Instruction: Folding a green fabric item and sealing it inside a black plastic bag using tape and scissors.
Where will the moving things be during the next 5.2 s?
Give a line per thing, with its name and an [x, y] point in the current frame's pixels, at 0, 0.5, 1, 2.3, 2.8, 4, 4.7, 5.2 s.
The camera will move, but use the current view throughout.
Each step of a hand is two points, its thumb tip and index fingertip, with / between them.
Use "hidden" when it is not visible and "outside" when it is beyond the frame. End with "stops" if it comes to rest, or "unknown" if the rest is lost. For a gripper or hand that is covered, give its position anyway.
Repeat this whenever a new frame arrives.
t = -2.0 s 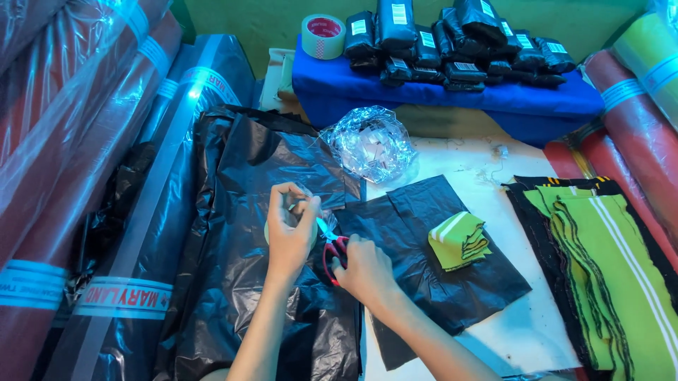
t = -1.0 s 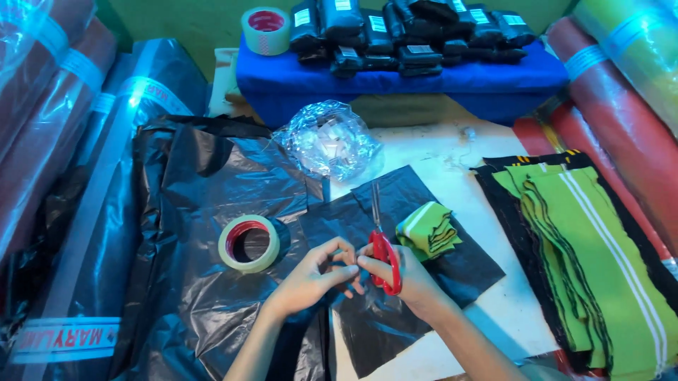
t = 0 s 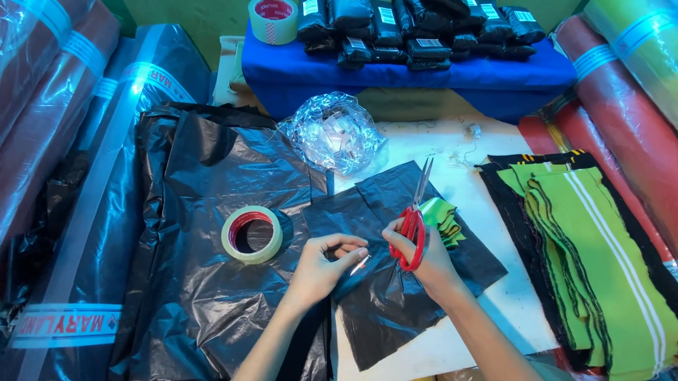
red-handled scissors: [414, 217] [420, 212] [415, 209] [351, 271] [352, 272] [360, 262] [360, 260] [351, 268]
strip of clear tape: [371, 251] [377, 241] [369, 236] [323, 208] [325, 208] [338, 214] [335, 215] [324, 223]
left hand: [363, 254]/[368, 245] [358, 250]/[364, 236] [353, 248]/[355, 235] [315, 221]/[311, 208] [323, 228]/[311, 209] [337, 236]/[326, 214] [336, 235]/[325, 212] [320, 221]/[320, 218]
right hand: [385, 232]/[387, 231] [389, 228]/[392, 223] [385, 224]/[391, 217] [339, 276]/[343, 296] [339, 280]/[345, 295] [350, 265]/[360, 293] [351, 264]/[363, 300] [346, 272]/[353, 302]

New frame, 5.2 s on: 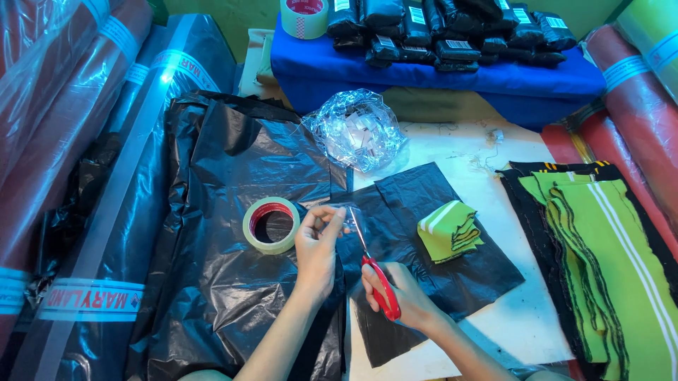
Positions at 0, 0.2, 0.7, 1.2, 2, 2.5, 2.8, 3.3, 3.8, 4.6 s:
red-handled scissors: [369, 264] [366, 267] [381, 254] [366, 282] [372, 281] [428, 236] [439, 227] [447, 213] [438, 217] [382, 259]
strip of clear tape: [344, 217] [340, 216] [317, 200] [329, 204] [349, 210] [381, 238] [385, 246] [383, 244] [385, 230] [354, 217]
left hand: [341, 215]/[341, 212] [336, 212]/[334, 211] [308, 202]/[308, 197] [371, 239]/[369, 222] [366, 232]/[364, 217] [375, 245]/[377, 243] [378, 250]/[382, 244] [370, 245]/[371, 232] [376, 239]/[380, 230] [348, 218]/[346, 204]
right hand: [363, 267]/[368, 297] [366, 271]/[367, 301] [382, 261]/[375, 283] [384, 286]/[369, 322] [405, 276]/[379, 330] [399, 245]/[397, 233] [396, 238]/[410, 233] [399, 228]/[419, 223] [392, 239]/[409, 233] [370, 263]/[378, 283]

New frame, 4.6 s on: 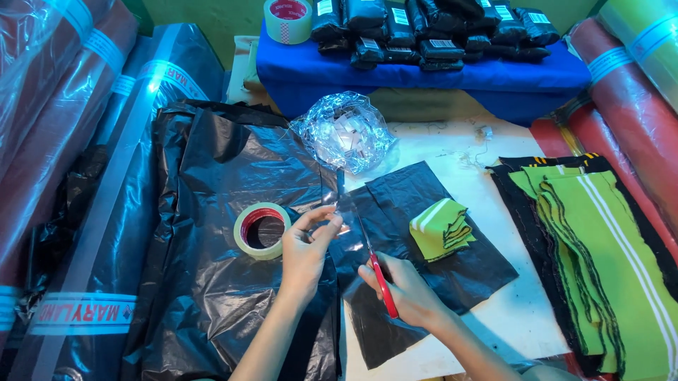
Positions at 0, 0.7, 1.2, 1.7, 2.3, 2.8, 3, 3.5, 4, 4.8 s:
red-handled scissors: [374, 261] [373, 258] [373, 256] [371, 254] [371, 255] [373, 261] [358, 285] [345, 310] [340, 315] [410, 226]
strip of clear tape: [344, 220] [354, 220] [352, 219] [350, 224] [346, 215] [320, 208] hidden hidden hidden [375, 247]
left hand: [338, 222]/[336, 208] [354, 233]/[349, 216] [354, 233]/[350, 215] [353, 233]/[348, 215] [348, 231]/[346, 214] [325, 223]/[325, 214] [339, 234]/[339, 217] [338, 232]/[336, 221] [342, 231]/[341, 216] [367, 248]/[372, 234]
right hand: [362, 266]/[371, 285] [362, 263]/[368, 282] [363, 262]/[373, 284] [362, 259]/[373, 289] [363, 259]/[374, 291] [366, 266]/[377, 294] [356, 292]/[370, 317] [345, 318]/[364, 346] [347, 297]/[364, 349] [385, 236]/[383, 233]

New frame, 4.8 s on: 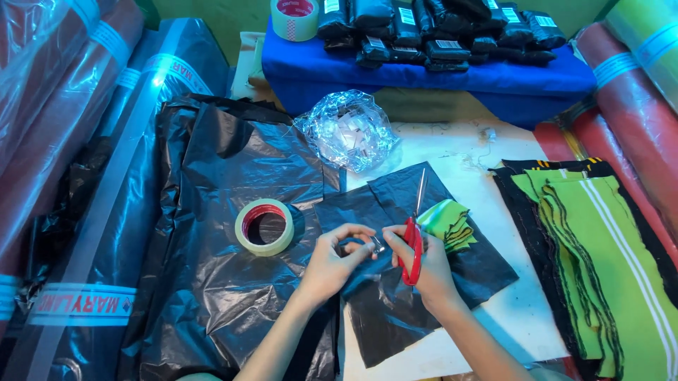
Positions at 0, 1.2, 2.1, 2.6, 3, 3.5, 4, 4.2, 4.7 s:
red-handled scissors: [413, 225] [429, 217] [367, 268] [371, 263] [371, 261] [371, 260] [371, 261] [370, 261] [366, 266]
strip of clear tape: [377, 246] [390, 255] [337, 205] [354, 213] [356, 213] [353, 211] [350, 213] [348, 211] [337, 218]
left hand: [369, 247]/[374, 233] [377, 260]/[378, 241] [327, 216]/[323, 204] [351, 231]/[344, 216] [353, 232]/[347, 219] [352, 231]/[346, 215] [352, 230]/[346, 215] [347, 226]/[346, 215] [331, 216]/[332, 213]
right hand: [388, 235]/[386, 232] [400, 226]/[400, 225] [354, 268]/[354, 292] [356, 265]/[359, 286] [357, 263]/[365, 289] [359, 262]/[371, 292] [358, 262]/[371, 294] [357, 262]/[369, 295] [356, 270]/[367, 300]

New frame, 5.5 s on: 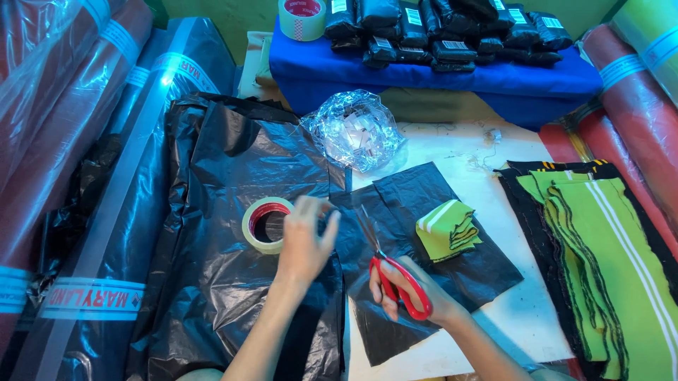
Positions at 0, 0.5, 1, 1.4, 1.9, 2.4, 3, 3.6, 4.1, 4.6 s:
red-handled scissors: [380, 258] [381, 269] [357, 302] [358, 296] [362, 305] [370, 244] [319, 212] [313, 201] stops
strip of clear tape: hidden hidden hidden hidden hidden [315, 211] [277, 224] [282, 228] [265, 241] [268, 243]
left hand: [335, 216]/[330, 208] [352, 247]/[356, 215] [347, 231]/[341, 217] [348, 223]/[342, 207] [346, 220]/[337, 207] [297, 207]/[305, 204] [268, 214]/[281, 224] [269, 215]/[282, 221] [245, 248]/[246, 242] [254, 249]/[246, 238]
right hand: [384, 264]/[377, 298] [388, 269]/[382, 315] [366, 307]/[376, 349] [366, 290]/[376, 342] [373, 287]/[378, 353] [371, 274]/[388, 246] [318, 228]/[331, 220] [291, 215]/[284, 230] [283, 232]/[288, 220] [284, 240]/[289, 227]

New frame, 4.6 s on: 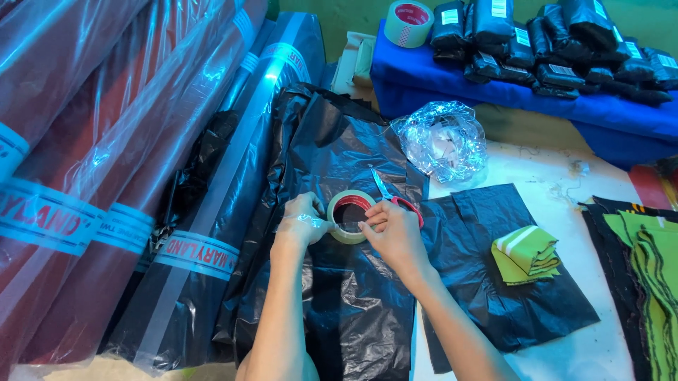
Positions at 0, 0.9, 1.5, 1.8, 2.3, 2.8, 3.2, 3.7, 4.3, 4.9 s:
folded green fabric with white stripes: [525, 254] [525, 254] [525, 240] [526, 243] [516, 252] [517, 292] [529, 304] [526, 298] [525, 290] [521, 281]
small black plastic bag: [494, 272] [494, 272] [490, 259] [490, 263] [477, 260] [480, 288] [496, 290] [493, 284] [480, 283] [482, 279]
left hand: [330, 229]/[324, 218] [432, 224]/[427, 219] [478, 293]/[486, 264] [476, 297]/[489, 271] [521, 318]/[494, 246] [514, 362]/[504, 274] [514, 366]/[512, 276] [508, 329]/[506, 268] [492, 301]/[513, 278] [504, 307]/[534, 277]
right hand: [361, 226]/[366, 215] [475, 239]/[480, 237] [502, 274]/[515, 233] [503, 265]/[519, 232] [518, 261]/[514, 242] [515, 291]/[516, 276] [520, 297]/[520, 273] [521, 295]/[524, 262] [546, 277]/[559, 268] [547, 294]/[553, 278]

